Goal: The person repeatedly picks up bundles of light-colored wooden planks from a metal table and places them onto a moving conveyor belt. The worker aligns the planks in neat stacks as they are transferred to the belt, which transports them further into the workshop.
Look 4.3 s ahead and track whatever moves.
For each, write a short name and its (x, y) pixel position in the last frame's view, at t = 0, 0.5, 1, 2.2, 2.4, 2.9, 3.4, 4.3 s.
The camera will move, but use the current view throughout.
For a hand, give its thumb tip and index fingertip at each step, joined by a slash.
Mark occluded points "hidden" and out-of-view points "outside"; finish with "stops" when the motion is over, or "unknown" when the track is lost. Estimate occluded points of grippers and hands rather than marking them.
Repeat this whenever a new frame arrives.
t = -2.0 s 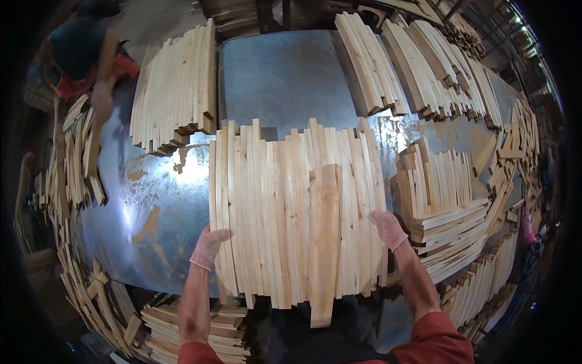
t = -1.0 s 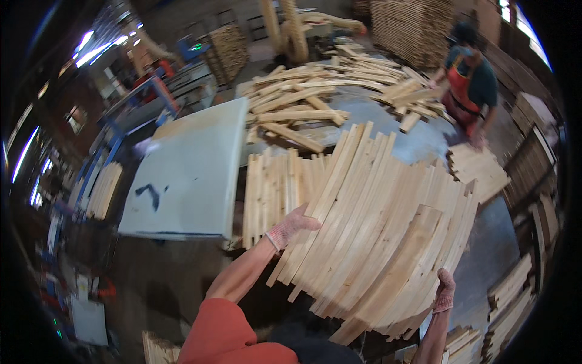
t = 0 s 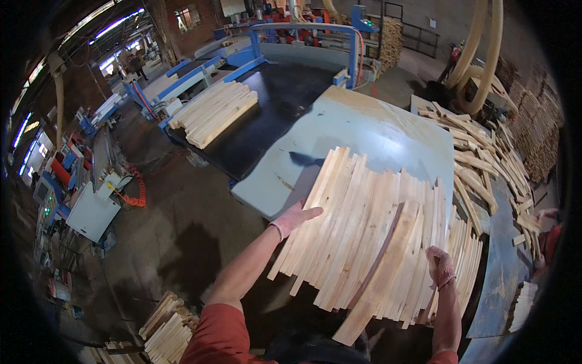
wide bundle of knotty pale planks: (364, 237) (339, 186) (294, 146) (268, 122) (268, 122) (282, 137) (308, 81) (308, 81)
single broad tan plank: (387, 271) (362, 217) (298, 173) (271, 141) (293, 134) (329, 156) (336, 163) hidden
narrow bundle of pale planks: hidden hidden hidden hidden hidden (306, 151) (314, 165) (311, 153)
left hand: (322, 211)/(316, 204) (312, 163)/(296, 148) (269, 134)/(259, 120) (276, 138)/(279, 124) (292, 131)/(295, 121) (287, 143)/(283, 135) (285, 150)/(287, 149) (177, 112)/(171, 102)
right hand: (433, 252)/(433, 254) (413, 213)/(411, 215) (351, 166)/(347, 168) (286, 133)/(304, 136) (281, 140)/(292, 136) (325, 156)/(335, 162) (331, 164)/(343, 170) (286, 150)/(290, 151)

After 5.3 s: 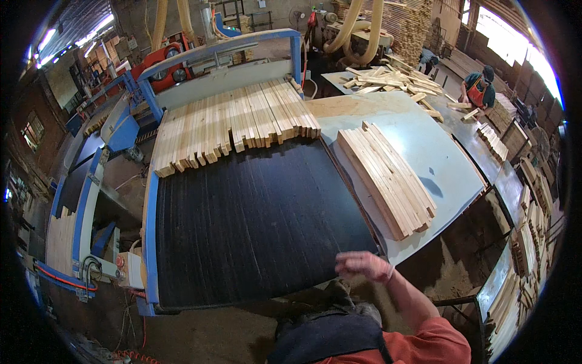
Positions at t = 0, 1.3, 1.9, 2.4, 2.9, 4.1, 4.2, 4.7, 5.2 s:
left hand: (276, 338)/(278, 340) (307, 304)/(306, 306) (310, 328)/(304, 331) (304, 314)/(297, 318) (305, 326)/(302, 332) (309, 322)/(306, 323) stops
right hand: (348, 262)/(339, 257) (387, 328)/(387, 326) (392, 323)/(391, 324) (389, 319)/(389, 318) (390, 312)/(387, 314) stops

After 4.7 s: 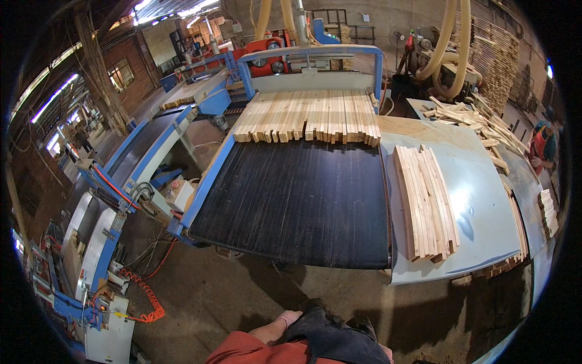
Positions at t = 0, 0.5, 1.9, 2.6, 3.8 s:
left hand: (303, 316)/(299, 315) (301, 317)/(297, 318) (301, 314)/(299, 315) (299, 314)/(299, 312) (370, 308)/(366, 308)
right hand: (376, 344)/(373, 345) (376, 342)/(373, 344) (378, 344)/(375, 346) (368, 348)/(369, 348) (389, 359)/(382, 363)

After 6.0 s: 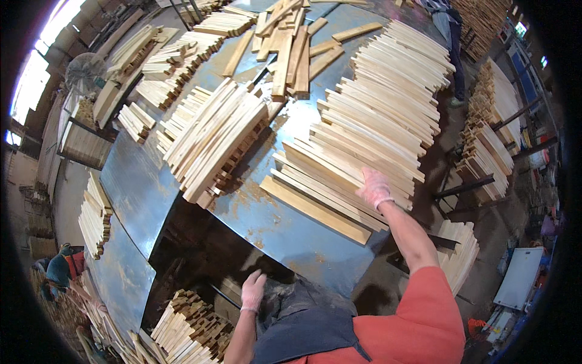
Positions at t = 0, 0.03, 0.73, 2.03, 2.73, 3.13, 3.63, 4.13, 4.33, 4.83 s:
few loose tan planks: (332, 170) (331, 168) (172, 132) (232, 146) hidden hidden hidden hidden hidden hidden
wide bundle of pale planks: (355, 164) (355, 164) (355, 164) (355, 164) (353, 173) (334, 193) (336, 204) (327, 258) (297, 301) outside
left hand: (265, 276)/(262, 273) (269, 267)/(265, 263) (177, 146)/(168, 141) (260, 202)/(253, 197) (314, 223)/(316, 222) (284, 234)/(269, 226) (299, 238)/(299, 232) (304, 300)/(296, 288) (288, 340)/(276, 327) outside
right hand: (357, 191)/(363, 173) (356, 192)/(362, 175) (269, 232)/(278, 216) (412, 190)/(428, 184) (417, 164)/(416, 161) (393, 168)/(393, 161) (380, 184)/(377, 179) (381, 215)/(371, 211) (357, 237)/(344, 232) outside/(242, 362)

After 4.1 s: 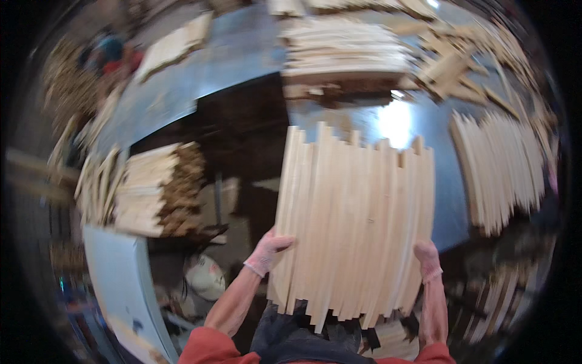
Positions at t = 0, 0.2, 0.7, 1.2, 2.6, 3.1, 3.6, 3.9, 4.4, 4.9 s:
narrow bundle of pale planks: hidden (137, 342) (137, 342) (137, 342) outside outside hidden hidden hidden hidden
wide bundle of pale planks: (353, 226) (298, 228) (149, 276) (135, 283) outside outside outside hidden hidden hidden
left hand: (293, 240)/(296, 226) (239, 258)/(243, 236) (137, 319)/(139, 305) (122, 315)/(135, 313) outside outside outside/(122, 362) (127, 324)/(126, 315) (139, 242)/(145, 233) (173, 122)/(179, 119)
right hand: (418, 242)/(412, 232) (397, 232)/(389, 219) (174, 233)/(176, 231) (130, 232)/(132, 231) (142, 360)/(142, 358) outside outside (165, 331)/(167, 326) (229, 258)/(231, 266) (223, 127)/(227, 130)

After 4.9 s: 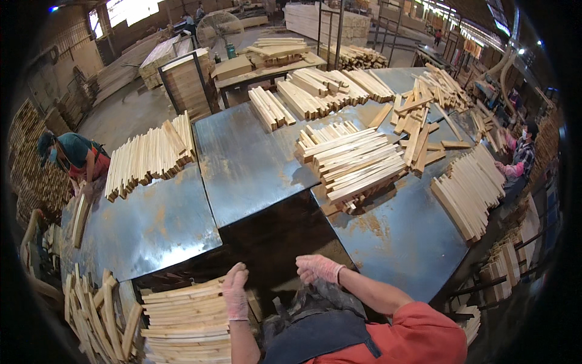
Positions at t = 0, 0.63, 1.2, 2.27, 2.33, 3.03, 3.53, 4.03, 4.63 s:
small bundle of pale planks: (270, 107) (270, 107) (270, 104) (282, 107) (282, 106) (279, 109) (279, 108) (279, 103) (279, 103)
left hand: (241, 272)/(240, 265) (252, 170)/(249, 173) (270, 121)/(263, 123) (284, 118)/(274, 114) (284, 118)/(274, 114) (281, 119)/(272, 116) (281, 118)/(273, 114) (305, 96)/(297, 96) (309, 87)/(302, 91)
right hand: (297, 264)/(304, 265) (292, 129)/(299, 129) (286, 119)/(292, 116) (339, 108)/(350, 107) (338, 108)/(350, 106) (350, 98)/(354, 90) (339, 101)/(346, 97) (338, 92)/(346, 90) (325, 87)/(333, 91)

